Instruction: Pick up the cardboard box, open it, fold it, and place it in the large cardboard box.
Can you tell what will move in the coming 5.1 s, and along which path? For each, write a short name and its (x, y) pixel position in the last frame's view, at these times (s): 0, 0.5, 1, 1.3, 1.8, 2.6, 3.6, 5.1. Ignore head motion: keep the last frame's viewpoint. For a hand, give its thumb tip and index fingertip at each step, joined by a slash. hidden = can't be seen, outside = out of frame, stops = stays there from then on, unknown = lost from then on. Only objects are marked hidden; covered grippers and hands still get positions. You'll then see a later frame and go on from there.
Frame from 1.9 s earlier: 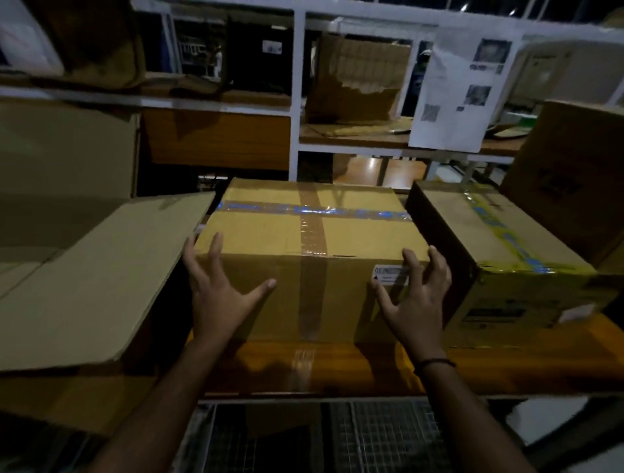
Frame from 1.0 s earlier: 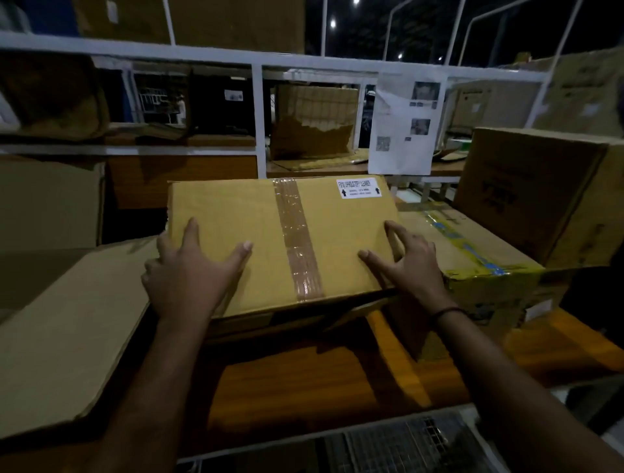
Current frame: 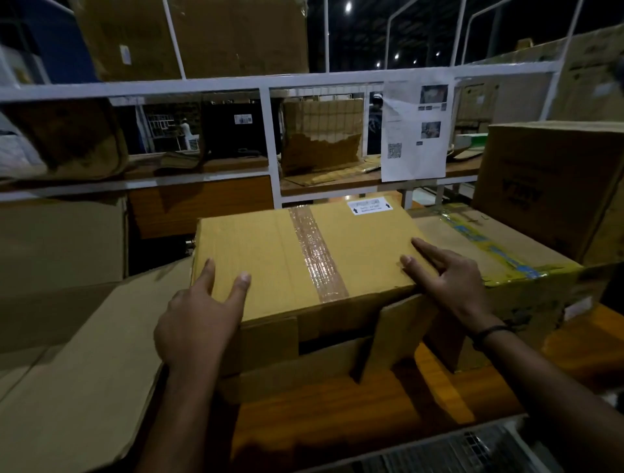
yellowish cardboard box with brown tape: (310, 293) (313, 305) (306, 300) (308, 287) (311, 310) (315, 311) (318, 310) (324, 301)
left hand: (244, 273)/(205, 255) (242, 308)/(187, 291) (247, 285)/(186, 266) (246, 260)/(200, 244) (278, 270)/(248, 257) (306, 268)/(293, 253) (307, 252)/(287, 219) (324, 345)/(304, 302)
right hand: (408, 256)/(417, 238) (408, 296)/(440, 268) (391, 260)/(418, 225) (372, 242)/(392, 219) (354, 254)/(377, 245) (327, 269)/(350, 244) (318, 264)/(336, 216) (306, 309)/(325, 296)

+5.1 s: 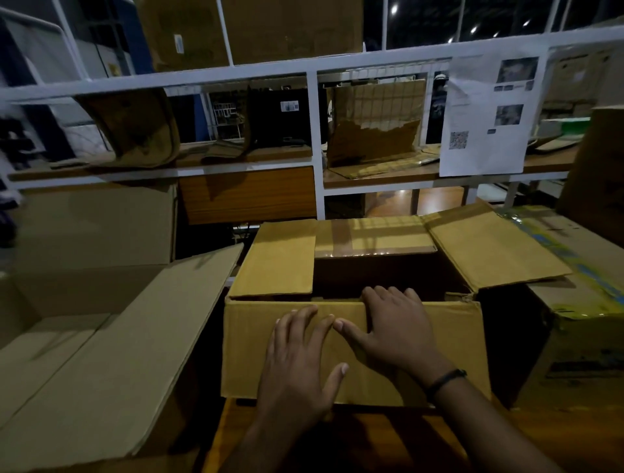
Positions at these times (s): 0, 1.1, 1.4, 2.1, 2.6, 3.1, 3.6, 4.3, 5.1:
yellowish cardboard box with brown tape: (356, 312) (361, 332) (367, 333) (338, 328) (336, 321) (337, 316) (337, 314) (341, 320) (350, 320)
left hand: (350, 361)/(333, 311) (266, 300)/(225, 281) (293, 298)/(263, 280) (288, 311)/(261, 305) (313, 280)/(282, 258) (326, 253)/(315, 220) (317, 260)/(307, 221) (316, 261)/(306, 223) (347, 278)/(335, 282)
right hand: (335, 318)/(359, 304) (337, 322)/(376, 336) (333, 320)/(359, 337) (346, 247)/(361, 207) (351, 247)/(365, 205) (353, 249)/(366, 206) (349, 260)/(359, 221) (360, 278)/(369, 246) (347, 276)/(354, 252)

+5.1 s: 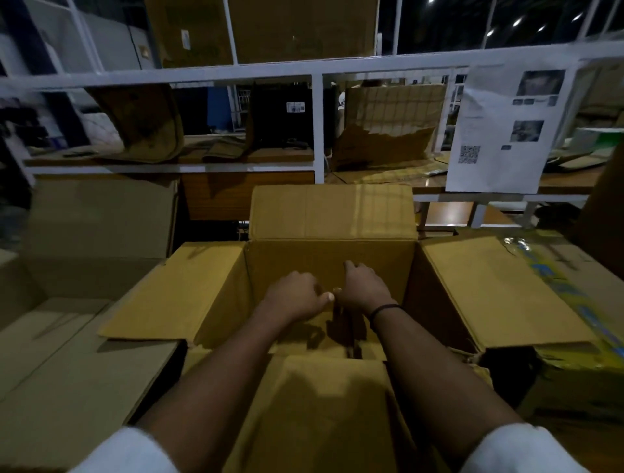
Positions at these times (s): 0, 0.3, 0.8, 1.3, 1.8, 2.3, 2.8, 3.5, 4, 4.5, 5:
yellowish cardboard box with brown tape: (331, 336) (336, 342) (327, 340) (313, 349) (283, 345) (316, 332) (319, 329) (347, 316) (335, 289) (216, 153) outside
left hand: (331, 294)/(321, 296) (323, 313)/(317, 329) (314, 303)/(321, 314) (308, 310)/(326, 320) (266, 273)/(277, 273) (259, 360)/(227, 319) (257, 357)/(225, 307) (268, 299)/(223, 238) (197, 207)/(155, 100) (21, 107)/outside outside
right hand: (335, 289)/(346, 265) (312, 285)/(319, 277) (331, 315)/(343, 335) outside/(317, 362) (307, 339)/(327, 305) (345, 351)/(367, 317) (390, 369)/(446, 315) (449, 319)/(515, 249) (514, 246)/outside (419, 182)/(546, 50) (162, 120)/(254, 23)

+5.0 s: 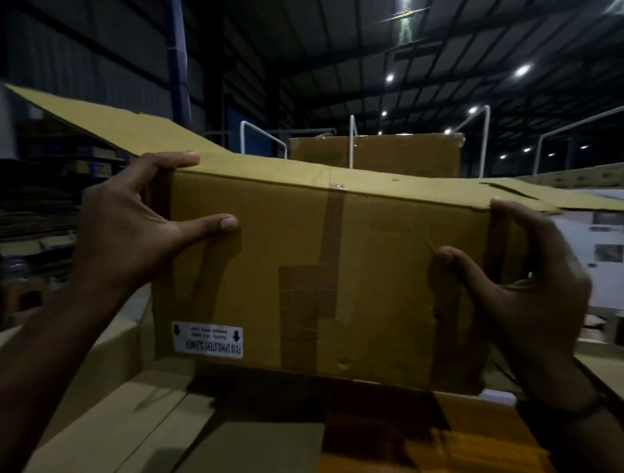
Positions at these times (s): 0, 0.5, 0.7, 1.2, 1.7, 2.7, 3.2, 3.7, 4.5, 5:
yellowish cardboard box with brown tape: (331, 278) (221, 355) (213, 357) (128, 352) (23, 363) (47, 390) (82, 388) (80, 388) (39, 396) (40, 400)
left hand: (223, 225)/(191, 153) (130, 331)/(111, 272) (118, 342)/(97, 284) (33, 330)/(21, 273) outside outside (15, 380)/(56, 338) outside/(43, 339) outside/(45, 395) outside/(54, 389)
right hand: (453, 255)/(501, 207) (306, 332)/(339, 285) (291, 334)/(323, 288) (199, 332)/(242, 292) (73, 353)/(122, 311) (96, 425)/(141, 392) (118, 394)/(183, 361) (137, 343)/(201, 344) (55, 423)/(98, 427) (50, 414)/(97, 436)

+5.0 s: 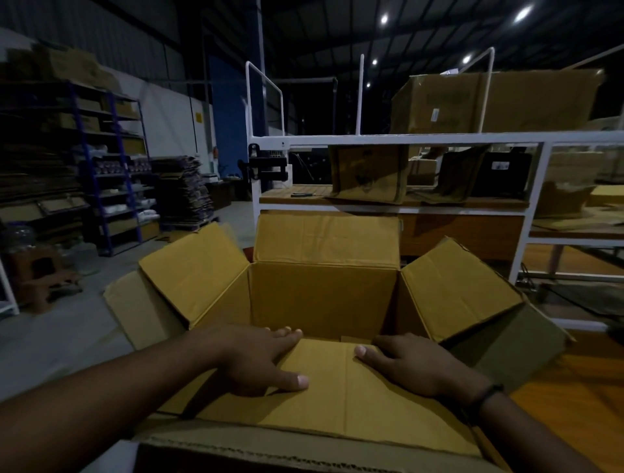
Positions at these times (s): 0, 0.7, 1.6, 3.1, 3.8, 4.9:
yellowish cardboard box with brown tape: (322, 336) (332, 252) stops
left hand: (308, 378)/(304, 328) (399, 314)/(385, 271) outside outside outside outside/(583, 360)
right hand: (357, 346)/(370, 366) (406, 289)/(415, 270) outside outside outside outside

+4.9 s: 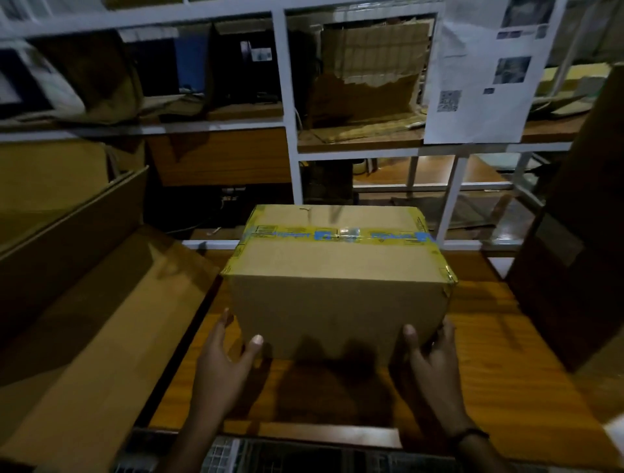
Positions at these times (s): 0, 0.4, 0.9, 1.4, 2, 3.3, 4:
small cardboard box with yellow and blue tape: (339, 283) (339, 280) (321, 301) (320, 302) (297, 280) (304, 282) (307, 281)
left hand: (260, 334)/(227, 305) (265, 324)/(238, 302) (236, 295)/(217, 263) (224, 317)/(226, 306) (215, 215)/(222, 215) (256, 215)/(236, 228) (273, 215)/(261, 192)
right hand: (406, 326)/(432, 304) (411, 324)/(433, 301) (416, 287)/(442, 267) (410, 319)/(435, 308) (381, 247)/(403, 225) (371, 231)/(392, 205) (367, 232)/(380, 219)

